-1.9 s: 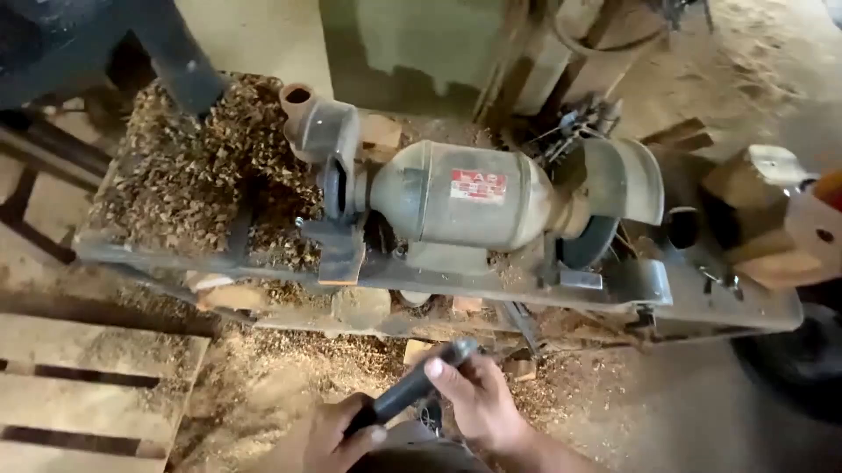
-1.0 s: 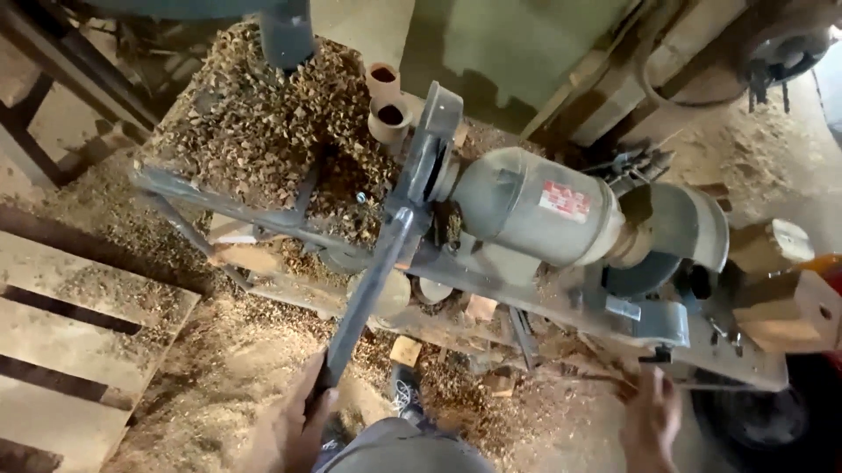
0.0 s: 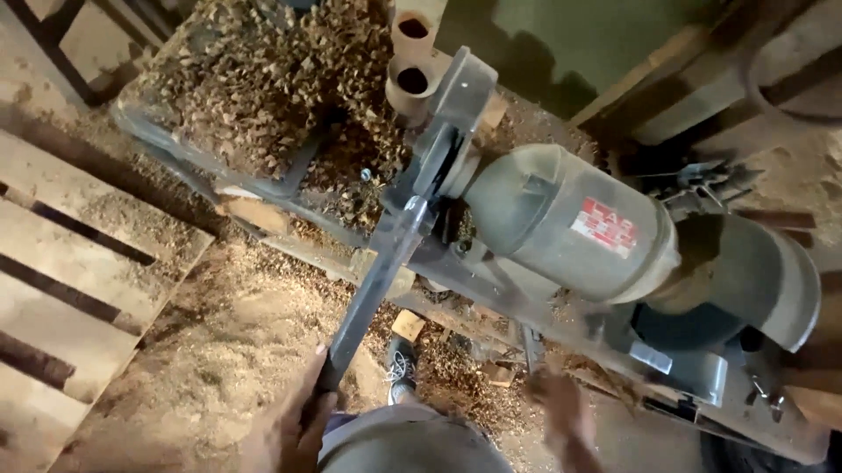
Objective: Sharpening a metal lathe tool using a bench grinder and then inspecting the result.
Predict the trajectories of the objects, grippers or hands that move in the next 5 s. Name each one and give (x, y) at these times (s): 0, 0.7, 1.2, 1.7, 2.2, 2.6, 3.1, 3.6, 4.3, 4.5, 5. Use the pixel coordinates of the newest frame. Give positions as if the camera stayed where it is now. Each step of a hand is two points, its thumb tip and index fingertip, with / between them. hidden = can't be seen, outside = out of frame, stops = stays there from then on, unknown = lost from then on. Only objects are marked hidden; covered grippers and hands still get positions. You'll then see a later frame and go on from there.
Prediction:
long dark metal lathe tool: (370, 297) (378, 287) (379, 281) (380, 279) stops
left hand: (332, 402)/(319, 352) (341, 400)/(329, 348) (343, 397)/(331, 344) (345, 394)/(333, 345) (348, 393)/(335, 344) (353, 391)/(337, 343) (363, 392)/(341, 343) (362, 394)/(344, 347) (370, 389)/(351, 344) stops
right hand: (558, 369)/(536, 371) (415, 241)/(396, 233) (415, 231)/(395, 226) (417, 228)/(397, 227) (415, 225)/(396, 227) (414, 226)/(401, 239) (411, 227)/(393, 230) stops

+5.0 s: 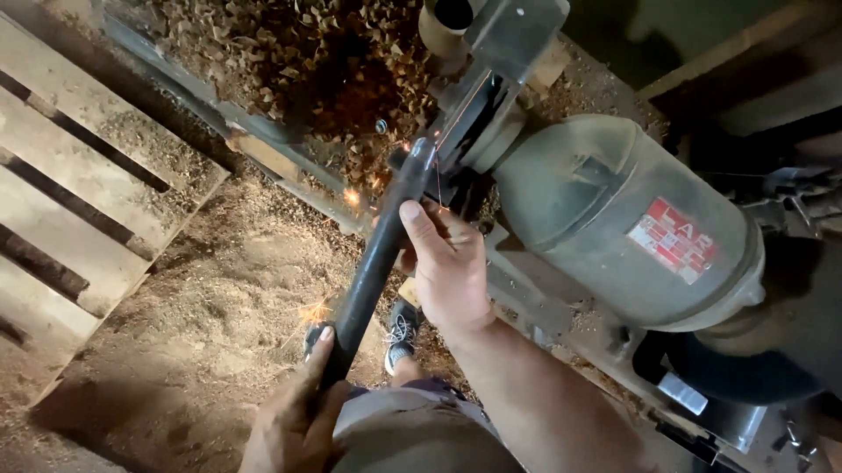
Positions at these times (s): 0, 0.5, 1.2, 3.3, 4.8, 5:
long dark metal lathe tool: (374, 267) (375, 269) (380, 274) (372, 268) (359, 254) (356, 257)
left hand: (343, 393)/(328, 335) (351, 395)/(335, 337) (360, 397)/(342, 342) (337, 389)/(323, 331) (292, 375)/(288, 315) (283, 371)/(283, 310)
right hand: (409, 209)/(386, 216) (407, 213)/(386, 226) (407, 217)/(397, 245) (408, 218)/(395, 211) (409, 212)/(393, 214) (411, 209)/(396, 219)

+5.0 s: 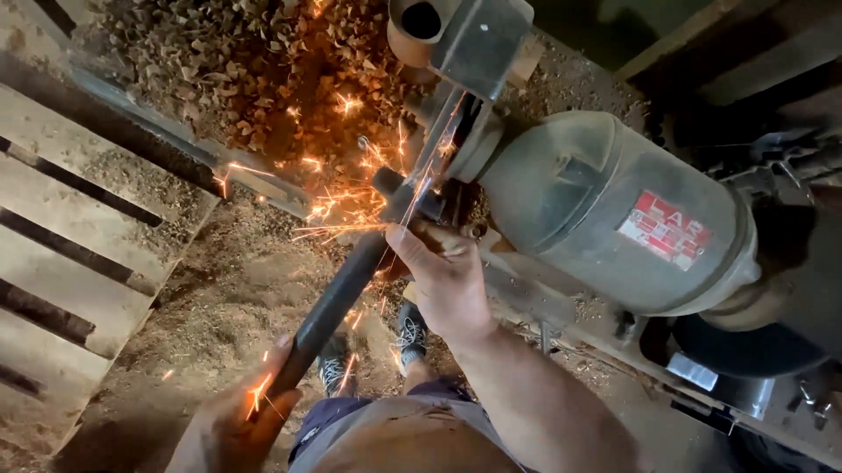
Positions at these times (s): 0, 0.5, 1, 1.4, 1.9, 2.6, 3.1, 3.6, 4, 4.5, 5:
long dark metal lathe tool: (349, 282) (343, 277) (296, 264) (292, 245) (277, 234) (282, 220) (285, 210) (282, 208) (281, 217) (284, 225) (280, 213)
left hand: (292, 404)/(284, 342) (267, 388)/(265, 330) (199, 354)/(216, 289) (168, 325)/(196, 264) (160, 310)/(195, 241) (160, 285)/(195, 224) (157, 261)/(201, 203) (154, 249)/(203, 199) (157, 274)/(200, 213) (168, 298)/(199, 240) (156, 263)/(198, 204)
right hand: (396, 233)/(382, 244) (394, 235)/(379, 233) (376, 237)/(365, 232) (372, 224)/(355, 229) (370, 218)/(352, 219) (370, 207)/(356, 206) (374, 201)/(359, 203) (375, 202)/(357, 207) (371, 203)/(356, 209) (369, 203)/(354, 199) (374, 198)/(359, 202)

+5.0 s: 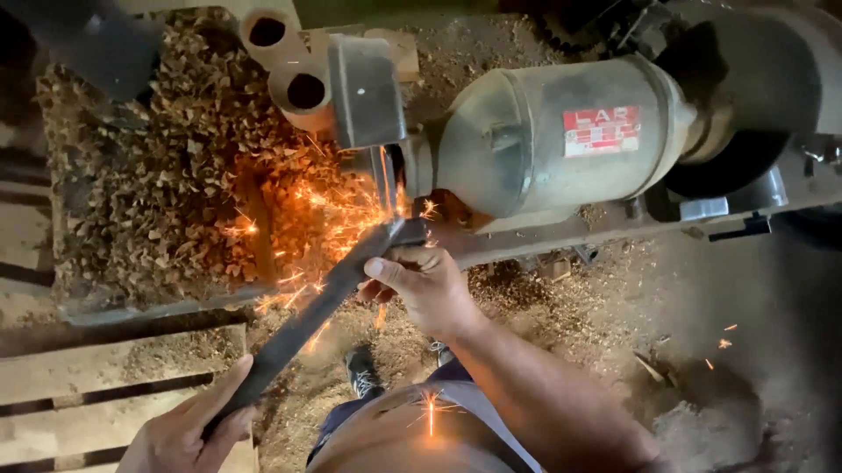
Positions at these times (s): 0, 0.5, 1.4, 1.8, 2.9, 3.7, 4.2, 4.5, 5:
long dark metal lathe tool: (308, 321) (305, 305) (321, 323) (337, 332) outside outside outside outside (444, 371)
left hand: (246, 419)/(244, 354) (226, 409)/(234, 339) (273, 432)/(261, 377) (319, 443)/(296, 391) outside outside outside outside (433, 339)/(447, 356)
right hand: (368, 265)/(359, 274) (375, 267)/(366, 273) (373, 267)/(359, 277) (370, 269)/(359, 277) outside outside outside outside (467, 446)/(463, 458)

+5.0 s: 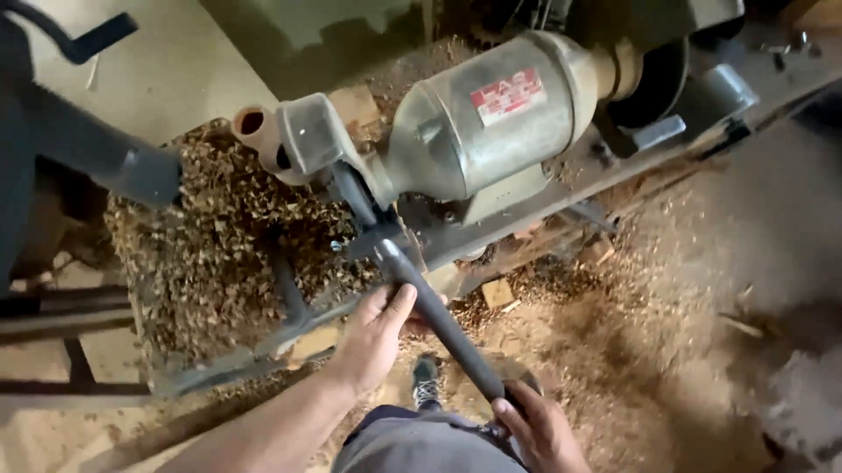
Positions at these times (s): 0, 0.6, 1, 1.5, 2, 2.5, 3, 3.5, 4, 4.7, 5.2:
long dark metal lathe tool: (447, 328) (417, 307) (412, 303) (411, 306) (413, 301) (421, 293) (427, 285) (436, 280) (439, 270) (442, 257) (443, 254)
left hand: (412, 291)/(434, 306) (381, 259)/(405, 258) (378, 254)/(401, 263) (376, 254)/(395, 267) (376, 250)/(396, 262) (380, 243)/(399, 257) (379, 238)/(399, 249) (382, 239)/(398, 247) (380, 233)/(395, 245) (385, 232)/(403, 233) (384, 231)/(397, 231)
right hand: (498, 399)/(499, 413) (460, 397)/(462, 413) (457, 403)/(459, 422) (456, 408)/(458, 427) (460, 399)/(460, 415) (479, 383)/(480, 397) (496, 367)/(496, 385) (519, 356)/(516, 355) (533, 337)/(530, 337) (544, 306)/(543, 312) (547, 300)/(551, 312)

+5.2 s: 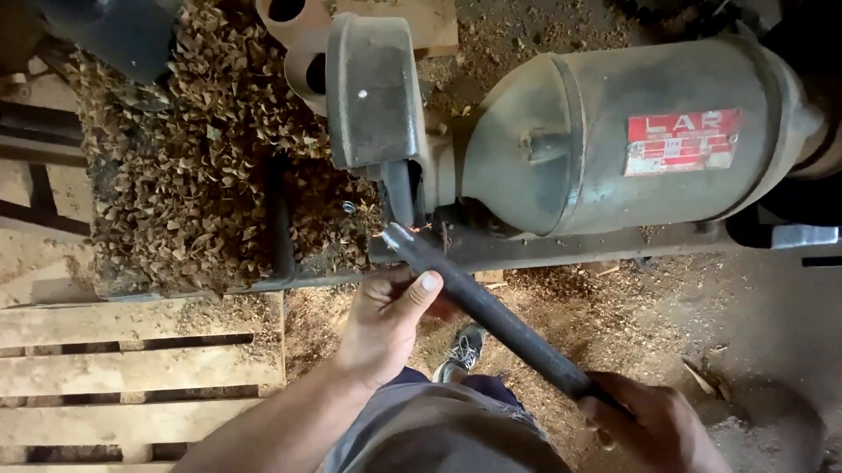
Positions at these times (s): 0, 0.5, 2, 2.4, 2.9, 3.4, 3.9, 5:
long dark metal lathe tool: (489, 313) (492, 312) (468, 334) (460, 338) (460, 339) (469, 326) (473, 326) (444, 348)
left hand: (435, 285)/(452, 287) (436, 281)/(450, 284) (438, 296)/(447, 303) (435, 297)/(447, 303) (431, 295)/(442, 302) (430, 290)/(441, 294) (429, 291)/(442, 294) (421, 299)/(426, 318)
right hand: (585, 403)/(581, 410) (589, 399)/(591, 418) (523, 441)/(516, 449) (503, 450)/(496, 466) (507, 449)/(501, 465) (539, 433)/(528, 426) (541, 429)/(536, 434) (468, 465)/(460, 459)

